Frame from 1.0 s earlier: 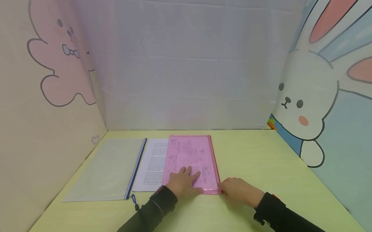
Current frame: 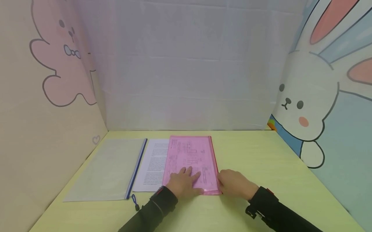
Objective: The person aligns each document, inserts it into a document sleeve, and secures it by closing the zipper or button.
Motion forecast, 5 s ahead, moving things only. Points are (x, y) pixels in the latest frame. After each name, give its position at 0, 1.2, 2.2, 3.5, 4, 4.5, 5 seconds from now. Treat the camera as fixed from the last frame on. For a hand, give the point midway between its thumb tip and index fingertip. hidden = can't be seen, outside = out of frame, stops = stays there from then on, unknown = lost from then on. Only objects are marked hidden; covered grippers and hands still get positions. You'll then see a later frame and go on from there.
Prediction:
pink zip document sleeve: (191, 164) (192, 164) (235, 157) (261, 158) stops
left hand: (201, 182) (170, 169) (167, 171) (159, 168) (118, 160) (94, 173) (87, 168)
right hand: (218, 185) (196, 182) (240, 175) (272, 175) stops

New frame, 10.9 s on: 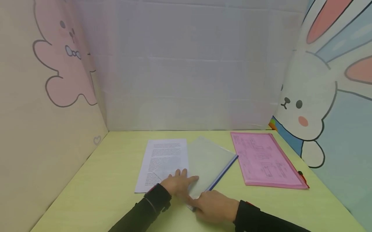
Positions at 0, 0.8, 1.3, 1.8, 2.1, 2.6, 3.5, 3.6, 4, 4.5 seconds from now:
right hand: (191, 208) (206, 203) (207, 202) (208, 199) (208, 199) (214, 193) (217, 189) (219, 186) (221, 183) (223, 181)

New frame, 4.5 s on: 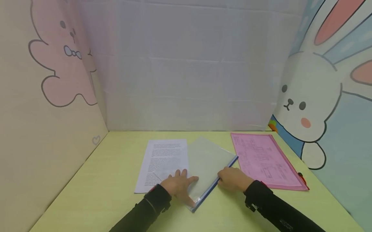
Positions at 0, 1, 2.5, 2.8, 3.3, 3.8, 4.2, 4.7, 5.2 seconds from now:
right hand: (222, 182) (225, 177) (229, 172) (231, 170) (232, 168) (233, 167) (239, 163) (242, 163) (243, 164)

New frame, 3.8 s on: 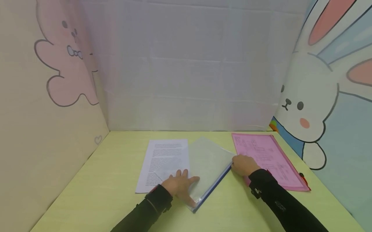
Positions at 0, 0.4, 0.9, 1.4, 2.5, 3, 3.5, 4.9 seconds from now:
white printed text document: (166, 165) (166, 165) (166, 165) (166, 165) (166, 165) (166, 165) (166, 165) (151, 157)
left hand: (197, 192) (197, 193) (197, 193) (197, 193) (197, 192) (171, 172) (147, 166) (134, 150)
right hand: (235, 167) (240, 163) (243, 163) (244, 164) (206, 176) (206, 178) (207, 178) (202, 170)

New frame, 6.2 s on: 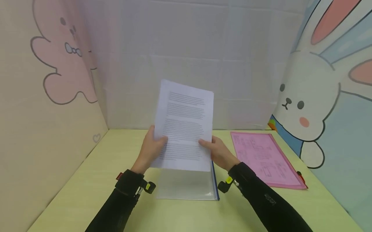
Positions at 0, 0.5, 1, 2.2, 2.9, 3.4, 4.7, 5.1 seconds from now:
clear sleeve with blue zipper: (187, 174) (187, 174) (187, 174) (187, 165) stops
white printed text document: (184, 127) (194, 130) (226, 134) (248, 133) (238, 142) (234, 158) (227, 165) (222, 165)
left hand: (164, 132) (176, 137) (188, 166) (203, 172) (201, 173) (200, 169) (204, 171) (205, 171)
right hand: (197, 139) (204, 141) (236, 143) (257, 142) (245, 151) (242, 163) (238, 169) (233, 169)

